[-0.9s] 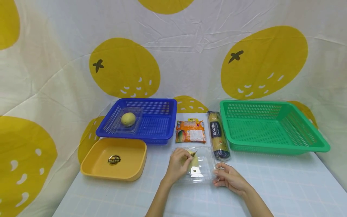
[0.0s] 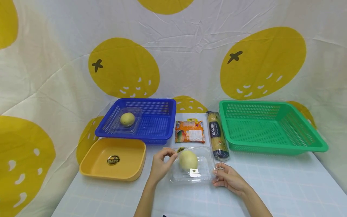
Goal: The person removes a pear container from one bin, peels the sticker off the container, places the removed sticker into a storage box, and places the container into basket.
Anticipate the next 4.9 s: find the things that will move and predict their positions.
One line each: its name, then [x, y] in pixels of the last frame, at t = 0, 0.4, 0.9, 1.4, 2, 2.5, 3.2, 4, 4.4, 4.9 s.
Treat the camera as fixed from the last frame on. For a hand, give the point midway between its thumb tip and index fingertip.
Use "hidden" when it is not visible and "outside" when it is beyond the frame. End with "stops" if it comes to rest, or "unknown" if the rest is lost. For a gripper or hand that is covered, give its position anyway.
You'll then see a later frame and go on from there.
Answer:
clear plastic container with a pear: [192, 165] [192, 165] [192, 165] [192, 165] [192, 165] [192, 165] [192, 165] [192, 165] [194, 162] [193, 150]
curled black and gold sticker: [181, 149] [125, 152] [121, 161] [127, 164] [129, 166] stops
left hand: [175, 157] [122, 159] [115, 167] [124, 167] [125, 168] [121, 158] [158, 165] [173, 174] [173, 172] [170, 160]
right hand: [214, 172] [214, 172] [214, 172] [214, 172] [214, 172] [214, 172] [214, 172] [215, 173] [217, 173] [216, 160]

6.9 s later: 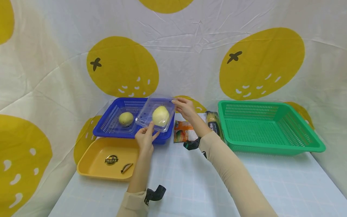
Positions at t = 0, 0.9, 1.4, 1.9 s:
right hand: [174, 98] [165, 101] [165, 104] [163, 109]

